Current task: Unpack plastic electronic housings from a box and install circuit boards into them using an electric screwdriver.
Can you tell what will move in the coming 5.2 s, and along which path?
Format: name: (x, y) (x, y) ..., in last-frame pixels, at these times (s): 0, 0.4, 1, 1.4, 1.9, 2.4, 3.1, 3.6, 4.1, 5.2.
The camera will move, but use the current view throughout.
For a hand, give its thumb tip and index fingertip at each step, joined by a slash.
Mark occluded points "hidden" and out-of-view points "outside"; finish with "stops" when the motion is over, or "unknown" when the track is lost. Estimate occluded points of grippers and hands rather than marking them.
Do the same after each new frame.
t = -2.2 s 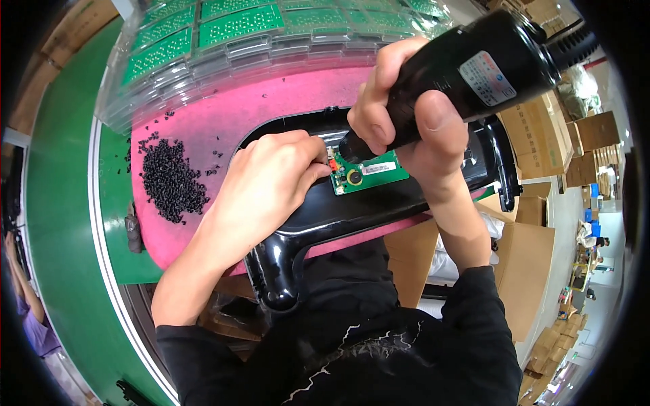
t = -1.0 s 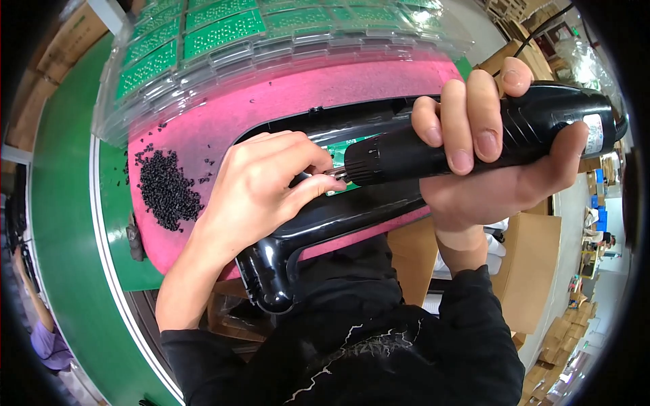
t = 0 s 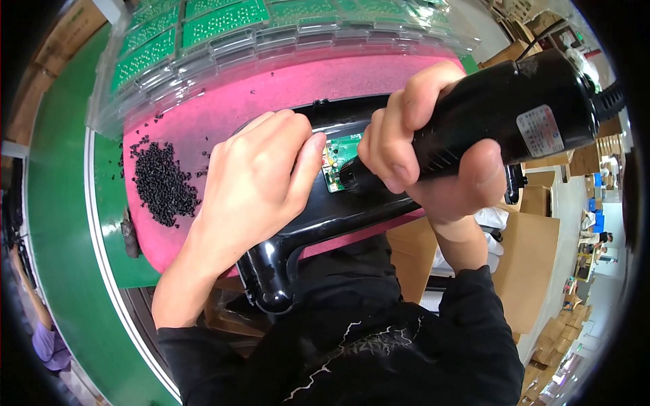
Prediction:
black electric screwdriver: (462, 124) (458, 109) (493, 163) (499, 179) (502, 124) (500, 119) (460, 72) (452, 68) stops
black plastic housing: (361, 195) (361, 195) (361, 195) (361, 195) (361, 195) (361, 195) (377, 185) (412, 208) (61, 322) hidden
green circuit board: (347, 159) (347, 159) (347, 159) (347, 159) (347, 159) (347, 159) (366, 170) (336, 230) (73, 327) hidden
left hand: (318, 141)/(298, 148) (319, 152)/(309, 148) (335, 175)/(335, 166) (343, 185)/(343, 170) (329, 193)/(342, 136) (318, 158)/(333, 130) (289, 133)/(285, 113) (209, 228)/(207, 221) (108, 360)/(92, 336) (103, 239)/(97, 214)
right hand: (504, 157)/(403, 98) (447, 192)/(366, 112) (614, 217)/(573, 132) (601, 248)/(571, 147) (545, 109)/(484, 85) (524, 140)/(459, 93) (513, 83)/(499, 80) (395, 355)/(387, 340) (320, 157)/(317, 146) (400, 200)/(402, 190)

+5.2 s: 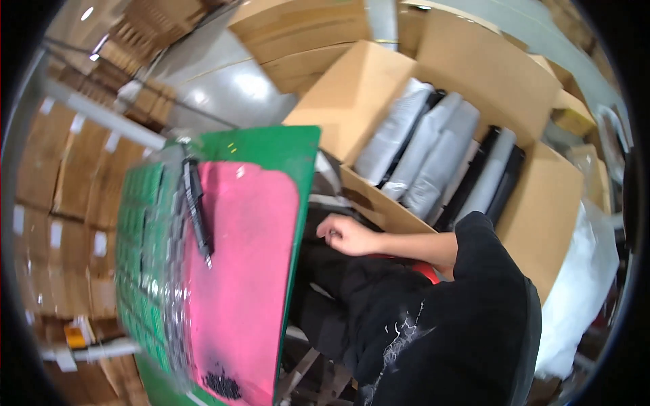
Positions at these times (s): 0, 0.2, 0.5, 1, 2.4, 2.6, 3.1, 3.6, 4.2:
black plastic housing: (469, 178) (469, 178) (469, 178) (475, 192) (330, 218) (264, 297) (255, 302) stops
green circuit board: (160, 318) (160, 318) (160, 318) (160, 318) (160, 318) (160, 318) (160, 318) (148, 321) (189, 321)
left hand: outside (238, 378)/(234, 372) (242, 375)/(240, 369) (246, 370)/(249, 364) (241, 335)/(214, 318) (233, 322)/(222, 313) (217, 331)/(213, 333) (212, 334)/(197, 334) (218, 361)/(187, 334)
right hand: (333, 236)/(325, 231) (434, 153)/(445, 139) (470, 186)/(481, 167) (468, 151)/(483, 159) (350, 262)/(350, 258) (328, 315)/(326, 315) (165, 318)/(151, 318) (141, 310)/(138, 308) (152, 297)/(159, 299)

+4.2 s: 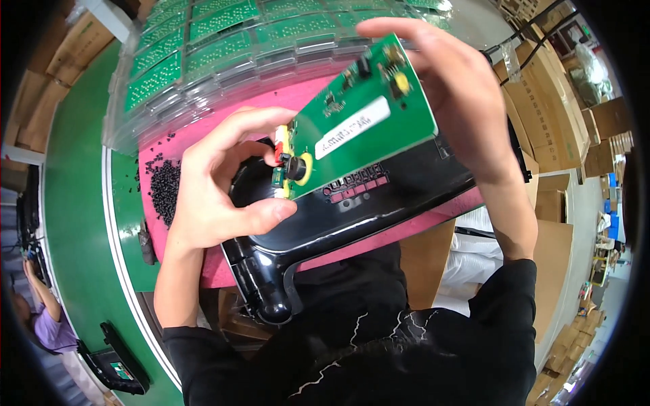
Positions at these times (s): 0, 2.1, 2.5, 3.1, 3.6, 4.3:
black electric screwdriver: (447, 77) (447, 77) (447, 77) (447, 77) (455, 76) (439, 37)
green circuit board: (355, 120) (349, 176) stops
left hand: (293, 207)/(288, 112) (303, 219)/(307, 161) (306, 216)/(309, 159) (281, 159)/(270, 126) (219, 184)/(214, 165) (210, 179)/(213, 174)
right hand: (408, 39)/(360, 41) (394, 189)/(386, 139) (393, 186)/(386, 138) (414, 177)/(410, 113) (481, 58)/(481, 45) (464, 1)/outside

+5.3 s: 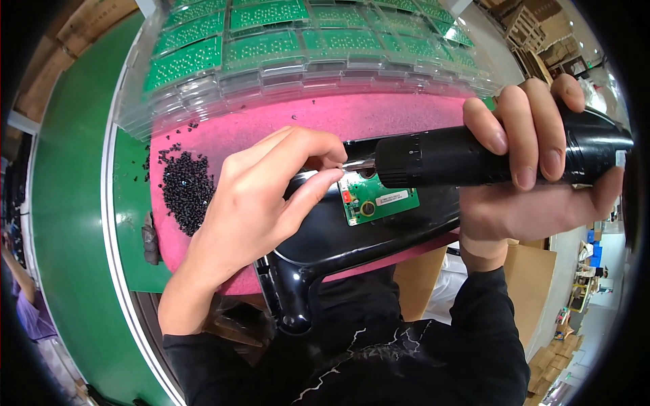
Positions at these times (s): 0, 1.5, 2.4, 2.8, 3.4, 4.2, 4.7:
black electric screwdriver: (493, 152) (531, 157) (514, 160) (497, 211) (463, 180) (484, 203) (496, 222)
left hand: (335, 180)/(331, 158) (343, 200)/(345, 192) (345, 218)/(341, 207) (358, 222)/(348, 209) (343, 178)/(324, 179) (340, 199)/(338, 189) (348, 205)/(352, 189)
right hand: (618, 177)/(570, 87) (551, 153)/(516, 119) (545, 176)/(501, 125) (570, 287)/(566, 196) (524, 223)/(465, 129) (592, 216)/(538, 148) (579, 249)/(513, 161)

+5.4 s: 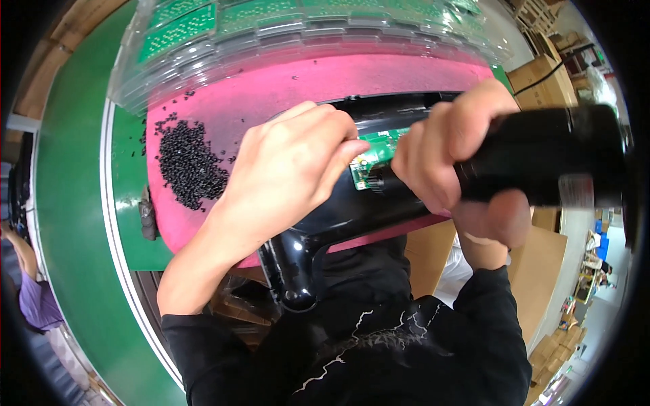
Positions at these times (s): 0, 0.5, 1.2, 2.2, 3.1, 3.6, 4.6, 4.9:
black electric screwdriver: (498, 159) (488, 169) (556, 158) (497, 102) (477, 67) stops
black plastic housing: (386, 188) (386, 188) (386, 188) (386, 188) (463, 180) (254, 204) (70, 228) (56, 257)
green circuit board: (381, 158) (381, 158) (381, 158) (381, 158) (398, 205) (210, 222) (77, 229) (59, 265)
left hand: (351, 145)/(343, 136) (353, 168)/(342, 155) (360, 197)/(375, 145) (320, 136)/(325, 101) (284, 201)/(298, 174) unknown
right hand: (523, 215)/(458, 122) (523, 221)/(452, 119) (609, 225)/(574, 127) (528, 71)/(512, 69) unknown

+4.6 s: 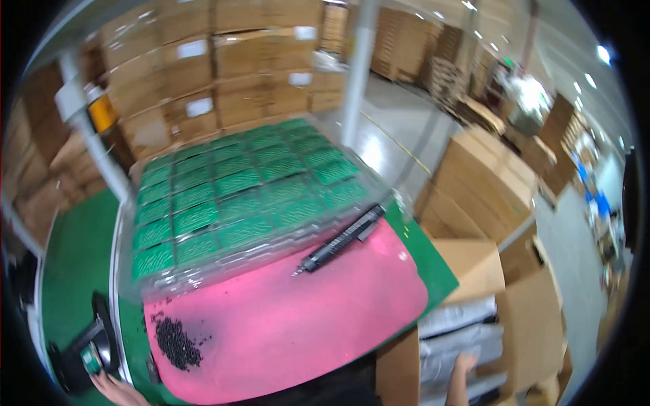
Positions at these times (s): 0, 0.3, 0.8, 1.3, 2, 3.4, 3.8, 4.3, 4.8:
green circuit board: (91, 358) (90, 372) stops
black plastic housing: hidden hidden hidden hidden hidden hidden hidden (510, 305) (462, 330)
left hand: (99, 374)/(89, 370) (122, 362)/(105, 350) (125, 345)/(115, 331) (115, 346)/(108, 334) unknown

